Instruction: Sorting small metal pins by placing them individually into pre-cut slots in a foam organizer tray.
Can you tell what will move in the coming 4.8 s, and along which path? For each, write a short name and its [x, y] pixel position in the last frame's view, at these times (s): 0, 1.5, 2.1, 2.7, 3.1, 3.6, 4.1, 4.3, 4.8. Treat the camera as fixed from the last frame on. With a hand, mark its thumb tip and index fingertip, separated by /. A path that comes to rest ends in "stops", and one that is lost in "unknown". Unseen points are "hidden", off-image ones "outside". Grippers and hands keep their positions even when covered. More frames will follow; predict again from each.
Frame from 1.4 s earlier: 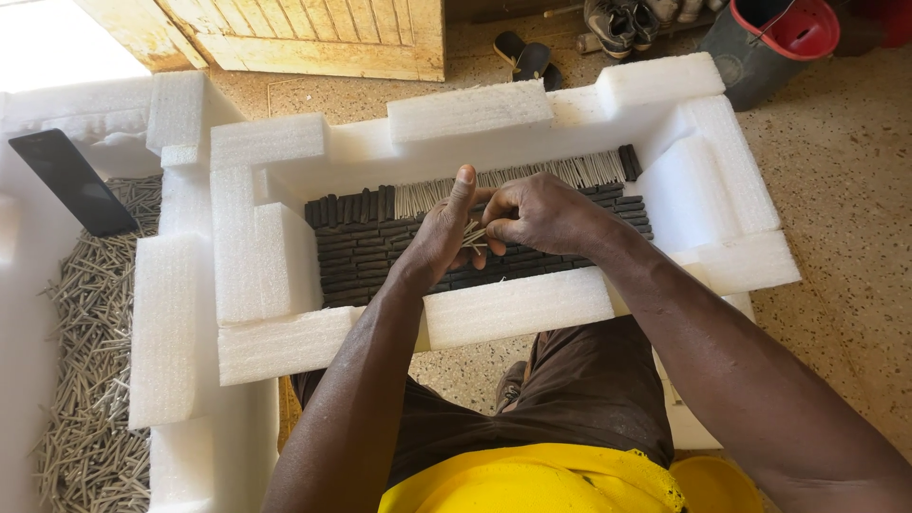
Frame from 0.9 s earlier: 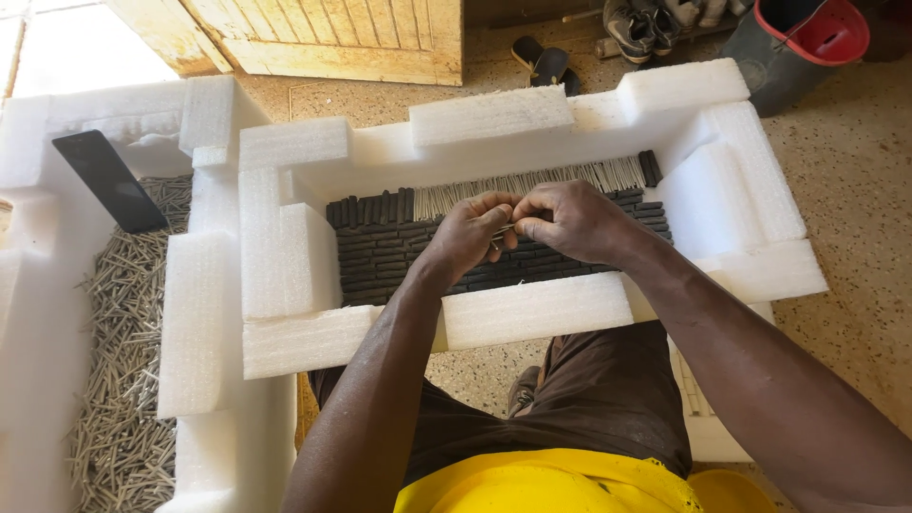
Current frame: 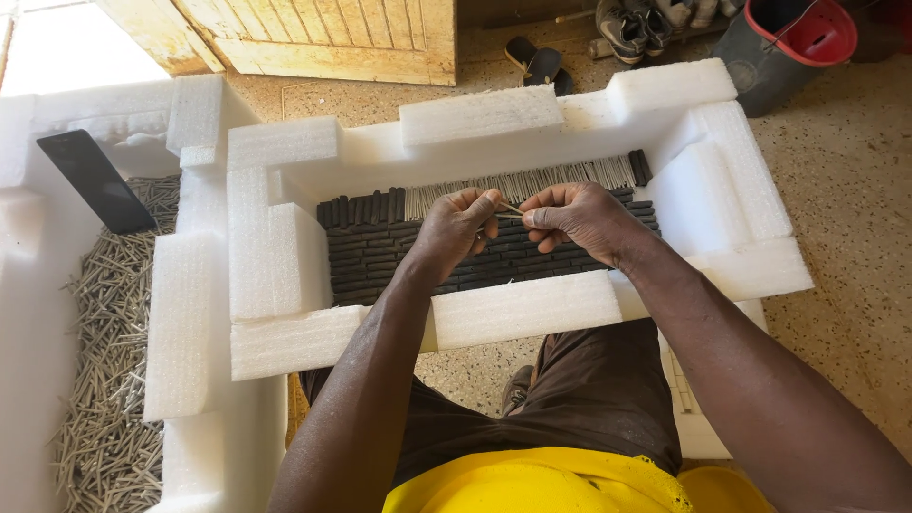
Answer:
small metal pin: [512, 208] [601, 189] [586, 178] [575, 169] hidden hidden hidden hidden hidden
left hand: [491, 190]/[505, 206] [481, 198]/[493, 199] [478, 200]/[492, 198] [476, 199]/[491, 196] [476, 201]/[490, 201] [442, 164]/[501, 193] [453, 172]/[507, 190] [456, 173]/[507, 191] [467, 173]/[516, 204]
right hand: [529, 216]/[525, 213] [616, 187]/[627, 179] [572, 164]/[579, 173] [580, 169]/[595, 168] [566, 177]/[584, 170] [509, 192]/[506, 190] [483, 225]/[482, 226] [484, 230]/[483, 227] [498, 233]/[495, 231]

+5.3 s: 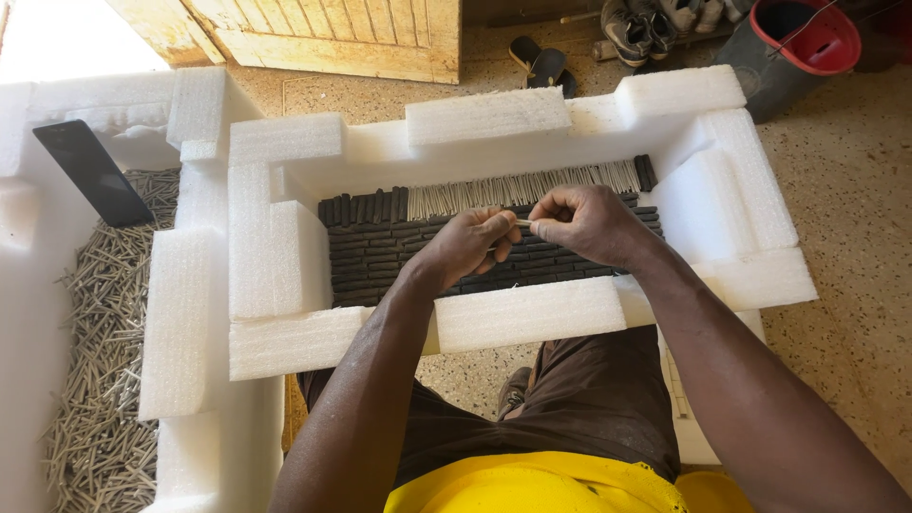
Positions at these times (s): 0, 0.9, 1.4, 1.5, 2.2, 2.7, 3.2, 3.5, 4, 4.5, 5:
bunch of small metal pins: [494, 245] [467, 219] [470, 212] [469, 213] [467, 217] [464, 229] [470, 233] [474, 233] [476, 232] [474, 236] hidden
small metal pin: [523, 222] [505, 180] [516, 174] [527, 172] hidden hidden hidden hidden hidden hidden hidden
left hand: [508, 212]/[521, 237] [458, 179]/[486, 200] [456, 175]/[485, 195] [456, 175]/[485, 195] [453, 173]/[486, 195] [432, 163]/[491, 183] [448, 165]/[496, 185] [457, 169]/[499, 191] [461, 173]/[496, 194] [462, 170]/[495, 187] [455, 168]/[496, 186]
right hand: [535, 224]/[532, 223] [515, 186]/[520, 190] [515, 192]/[526, 189] [530, 190]/[535, 188] [544, 176]/[551, 184] [480, 220]/[467, 204] [475, 233]/[467, 233] [479, 229]/[486, 228] [470, 220]/[468, 224] [469, 234]/[472, 231] [492, 226]/[486, 222]

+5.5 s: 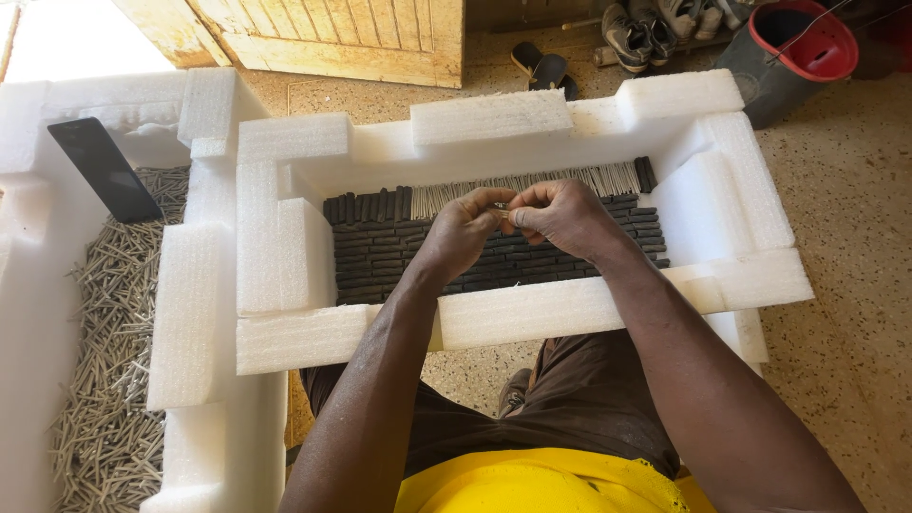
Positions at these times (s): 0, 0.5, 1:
small metal pin: [503, 211] [522, 234] [606, 172]
left hand: [496, 215]/[518, 192] [518, 241]/[536, 207] [483, 192]/[493, 191]
right hand: [518, 216]/[512, 213] [522, 243]/[526, 242] [599, 184]/[610, 179]

